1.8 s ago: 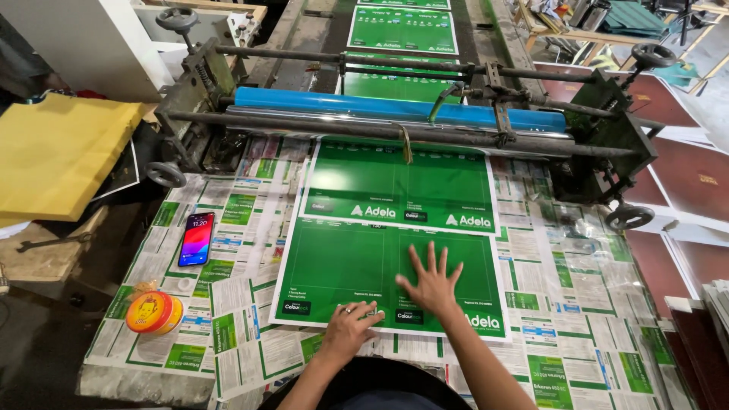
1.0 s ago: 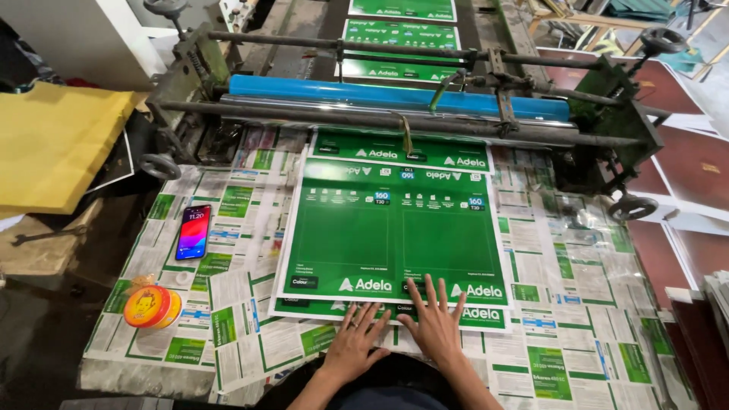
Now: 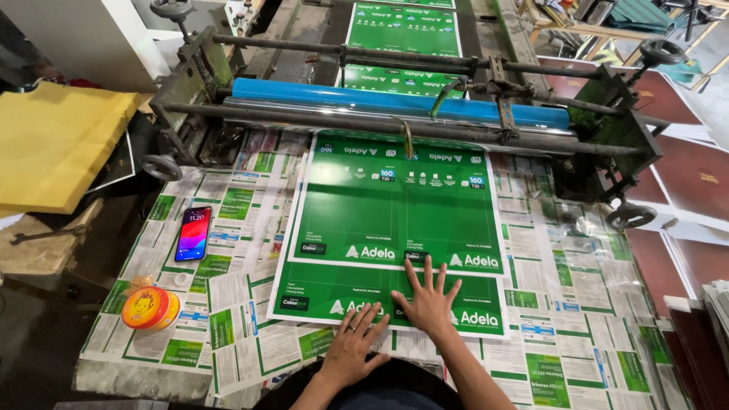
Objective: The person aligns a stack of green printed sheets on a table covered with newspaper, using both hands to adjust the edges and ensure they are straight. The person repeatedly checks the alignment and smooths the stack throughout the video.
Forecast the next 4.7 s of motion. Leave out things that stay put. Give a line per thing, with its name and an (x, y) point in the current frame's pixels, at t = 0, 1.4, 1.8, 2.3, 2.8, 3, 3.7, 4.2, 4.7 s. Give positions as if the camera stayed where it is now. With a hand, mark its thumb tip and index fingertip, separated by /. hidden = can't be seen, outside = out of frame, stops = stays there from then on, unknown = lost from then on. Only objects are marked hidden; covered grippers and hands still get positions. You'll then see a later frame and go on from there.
green printed sheet: (399, 196) (400, 79) stops
green printed sheet: (385, 296) (390, 233) (397, 212) (399, 202) (398, 188) (393, 81) stops
green printed sheet: hidden (385, 302) (385, 302) (385, 302) (385, 302) (387, 280) (401, 235) (394, 212) (391, 199)
left hand: (389, 356)/(387, 315) (380, 344)/(382, 315) (381, 344)/(383, 315) (382, 345)/(383, 317) (373, 332)/(382, 310) (378, 326)/(384, 314) (377, 351)/(381, 322) (378, 348)/(382, 321) (379, 344)/(380, 318)
right hand: (393, 293)/(408, 261) (391, 338)/(403, 301) (396, 319)/(409, 286) (396, 297)/(409, 265) (395, 264)/(409, 234) (395, 327)/(400, 282) (396, 324)/(407, 288) (394, 317)/(409, 283) (395, 293)/(408, 262)

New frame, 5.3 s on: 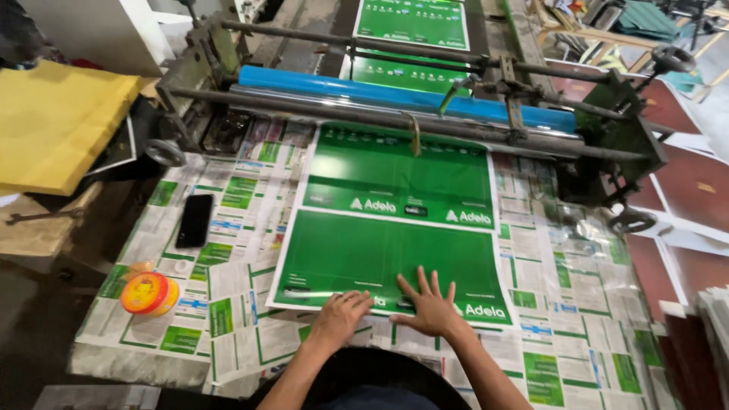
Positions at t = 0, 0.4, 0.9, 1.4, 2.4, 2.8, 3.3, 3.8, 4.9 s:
green printed sheet: (390, 262) (392, 231) (398, 219) (399, 193) (410, 147) stops
green printed sheet: hidden (389, 298) (389, 298) (389, 298) (393, 249) (396, 228) (400, 213) (407, 192) (398, 60)
green printed sheet: hidden hidden hidden hidden (391, 300) (391, 300) (391, 300) (391, 300) (395, 234)
left hand: (363, 312)/(369, 300) (377, 327)/(380, 300) (377, 326)/(381, 299) (376, 326)/(381, 299) (371, 307)/(374, 291) (375, 325)/(375, 299) (375, 327)/(376, 299) (374, 323)/(373, 296) (366, 322)/(370, 299)
right hand: (391, 320)/(399, 276) (432, 283)/(416, 262) (392, 318)/(404, 284) (396, 297)/(407, 264) (418, 298)/(406, 280) (407, 305)/(412, 270) (397, 314)/(410, 280) (398, 292)/(412, 260) (434, 285)/(422, 267)

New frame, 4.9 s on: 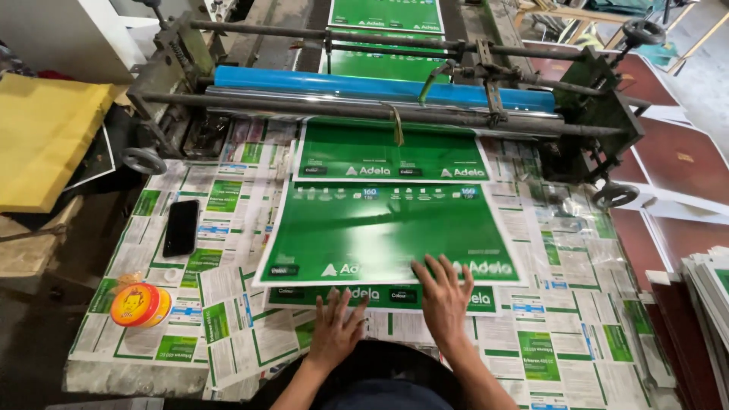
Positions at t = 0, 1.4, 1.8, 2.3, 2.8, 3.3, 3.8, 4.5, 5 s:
green printed sheet: (385, 231) (393, 188) (383, 180) (390, 54) stops
green printed sheet: (383, 298) (383, 298) (374, 269) (381, 228) (386, 220) (391, 201) (389, 188) (405, 61) (405, 61)
green printed sheet: hidden hidden hidden (379, 293) (379, 293) (379, 293) (379, 293) (391, 230) (392, 227)
left hand: (362, 320)/(364, 298) (355, 317)/(355, 295) (353, 316)/(356, 299) (362, 321)/(361, 297) (361, 324)/(358, 295) (360, 322)/(360, 298) (359, 314)/(358, 299) (356, 305)/(360, 291) (364, 321)/(364, 295)
right hand: (427, 280)/(414, 262) (399, 278)/(409, 248) (396, 261)/(406, 232) (432, 272)/(417, 247) (390, 320)/(401, 284) (394, 301)/(404, 269) (396, 273)/(405, 243) (427, 262)/(408, 244) (393, 315)/(407, 279)

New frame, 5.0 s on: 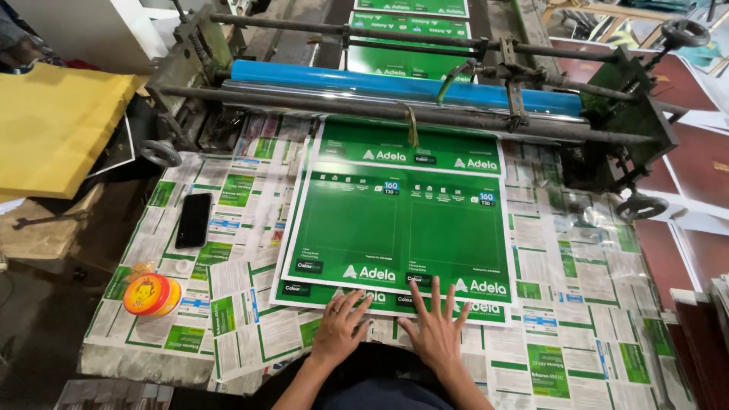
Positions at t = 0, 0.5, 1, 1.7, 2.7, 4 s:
green printed sheet: (399, 230) (401, 207) (403, 194) (408, 58) stops
green printed sheet: (393, 302) (393, 302) (393, 302) (391, 257) (403, 207) (405, 61)
green printed sheet: hidden hidden hidden hidden (390, 293) (391, 255)
left hand: (368, 323)/(369, 297) (368, 323)/(369, 298) (369, 316)/(368, 292) (363, 299)/(371, 282) (366, 329)/(365, 300) (356, 309)/(365, 288)
right hand: (398, 318)/(414, 282) (400, 304)/(415, 269) (403, 281)/(416, 249) (422, 299)/(409, 287) (402, 306)/(415, 272) (418, 324)/(408, 274)

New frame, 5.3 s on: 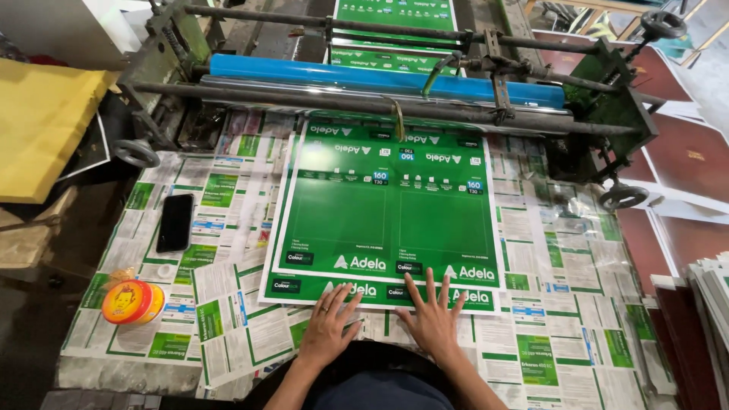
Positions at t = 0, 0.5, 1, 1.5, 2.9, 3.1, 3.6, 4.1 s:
green printed sheet: (390, 199) (392, 179) (403, 48) stops
green printed sheet: (380, 293) (380, 293) (382, 254) (391, 217) (400, 178) (413, 156) stops
green printed sheet: hidden hidden hidden (387, 283) (387, 283) (398, 263) (394, 227) (391, 207)
left hand: (361, 323)/(359, 293) (359, 311)/(359, 291) (356, 301)/(356, 289) (367, 322)/(364, 295) (359, 307)/(361, 286) (364, 297)/(364, 288) (368, 319)/(368, 294) (368, 318)/(371, 296)
right hand: (395, 310)/(408, 275) (397, 270)/(409, 239) (385, 310)/(392, 264) (419, 284)/(412, 265) (394, 255)/(411, 223) (392, 299)/(398, 256) (400, 300)/(405, 267) (398, 301)/(414, 265)

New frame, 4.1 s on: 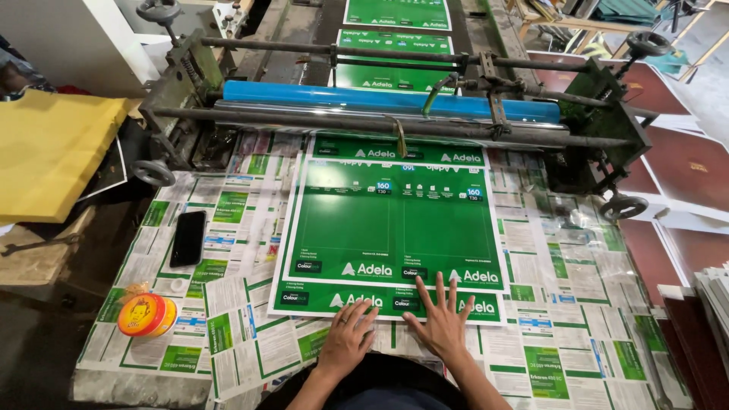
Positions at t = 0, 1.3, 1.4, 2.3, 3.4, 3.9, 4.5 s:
green printed sheet: (393, 220) (397, 72) stops
green printed sheet: (387, 302) (390, 240) (386, 244) (396, 208) (400, 158) stops
green printed sheet: hidden (384, 302) (384, 302) (384, 302) (387, 262) (387, 236) (391, 215)
left hand: (374, 332)/(376, 309) (370, 328)/(370, 307) (370, 334)/(369, 309) (374, 335)/(374, 310) (363, 307)/(366, 295) (372, 334)/(369, 307) (371, 333)/(369, 307)
right hand: (403, 314)/(419, 278) (434, 284)/(420, 260) (434, 298)/(415, 275) (403, 309)/(417, 275) (401, 335)/(405, 287) (412, 309)/(409, 281) (404, 311)/(418, 279)

